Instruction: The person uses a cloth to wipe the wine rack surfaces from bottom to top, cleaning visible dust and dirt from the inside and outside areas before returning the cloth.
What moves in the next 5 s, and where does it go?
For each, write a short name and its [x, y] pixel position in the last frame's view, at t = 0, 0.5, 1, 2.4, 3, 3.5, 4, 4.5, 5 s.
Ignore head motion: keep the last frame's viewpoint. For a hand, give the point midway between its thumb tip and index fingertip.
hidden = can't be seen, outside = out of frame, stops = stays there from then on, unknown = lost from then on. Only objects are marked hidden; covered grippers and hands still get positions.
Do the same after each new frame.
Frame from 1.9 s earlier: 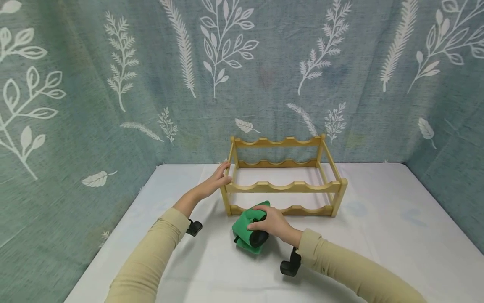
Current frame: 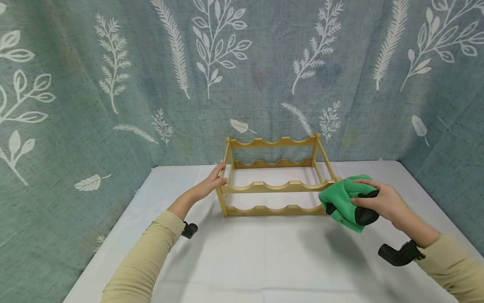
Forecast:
green and black cloth: [349, 203] [335, 227] [327, 209] [230, 210] [302, 211] [317, 210] [242, 206] [226, 201] [217, 212]
right hand: [341, 192] [330, 213] [320, 197] [224, 199] [295, 197] [308, 196] [237, 196] [217, 198] [210, 208]

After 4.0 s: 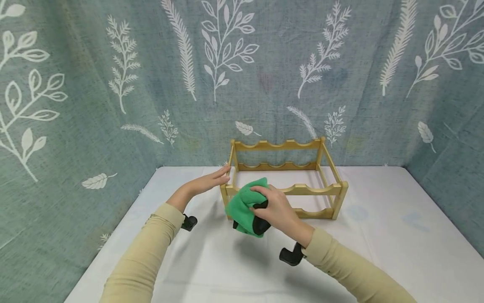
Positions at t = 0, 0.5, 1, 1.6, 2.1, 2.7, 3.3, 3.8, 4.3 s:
green and black cloth: [247, 208] [231, 202] [222, 213] [225, 233] [217, 213] [240, 231] [317, 234] [340, 233] [377, 211]
right hand: [242, 198] [222, 199] [215, 208] [216, 221] [213, 203] [233, 221] [308, 222] [331, 217] [370, 196]

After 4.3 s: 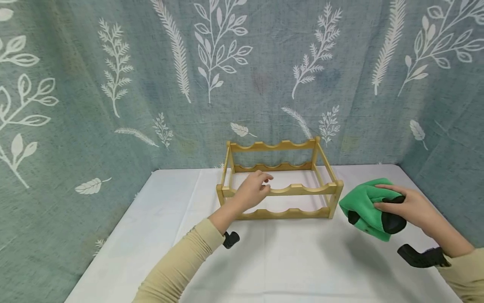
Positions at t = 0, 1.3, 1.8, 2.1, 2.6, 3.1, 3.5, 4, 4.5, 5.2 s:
green and black cloth: [371, 209] [394, 213] [392, 215] [391, 216] [396, 215] [397, 217] [398, 218] [395, 219] [353, 240] [285, 272]
wooden wine rack: [277, 180] [280, 207] [279, 208] [279, 208] [286, 203] [293, 207] [295, 198] [288, 193] stops
left hand: [262, 182] [241, 204] [257, 212] [263, 230] [256, 216] [255, 214] [254, 200] [250, 188] [249, 186] [247, 194]
right hand: [364, 194] [391, 197] unknown

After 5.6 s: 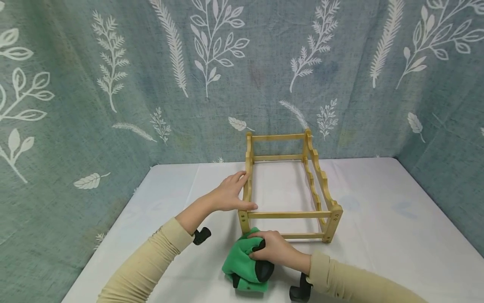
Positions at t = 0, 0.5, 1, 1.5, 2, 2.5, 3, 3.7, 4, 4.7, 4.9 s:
green and black cloth: [247, 262] [287, 262] [318, 264] [253, 265] [286, 263] [331, 263] [343, 241] [337, 244] [320, 239] [253, 238] [272, 239]
right hand: [239, 247] [277, 246] [307, 248] [248, 248] [278, 247] [327, 242] [337, 220] [329, 224] [312, 220] [245, 219] [264, 220]

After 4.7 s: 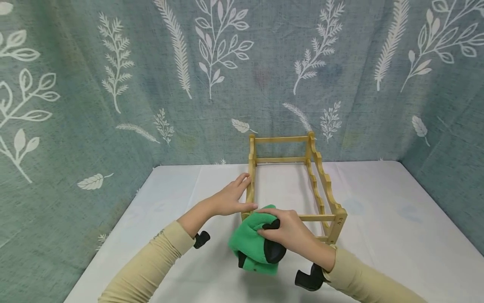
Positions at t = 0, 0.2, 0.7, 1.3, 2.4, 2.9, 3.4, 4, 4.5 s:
green and black cloth: [256, 241] [276, 241] [325, 246] [254, 229] [250, 244] [258, 263] [311, 222] [342, 237] [339, 210]
wooden wine rack: [289, 189] [289, 189] [289, 189] [289, 189] [289, 189] [289, 189] [289, 190] [293, 198] [293, 200]
left hand: [246, 189] [246, 188] [247, 188] [245, 187] [245, 188] [246, 188] [247, 190] [249, 199] [247, 185]
right hand: [249, 221] [268, 222] [312, 227] [249, 228] [242, 237] [245, 253] [300, 210] [329, 219] [327, 191]

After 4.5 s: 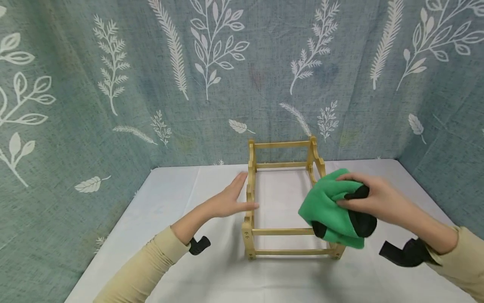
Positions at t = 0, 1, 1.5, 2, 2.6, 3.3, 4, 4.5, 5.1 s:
green and black cloth: [336, 210] [270, 171] [266, 173] [292, 170] [262, 172] [289, 172] [263, 152] [292, 149] [291, 152]
left hand: [245, 186] [249, 168] stops
right hand: [323, 191] [259, 160] [256, 165] [290, 160] [254, 164] [288, 164] [257, 145] [287, 142] [290, 148]

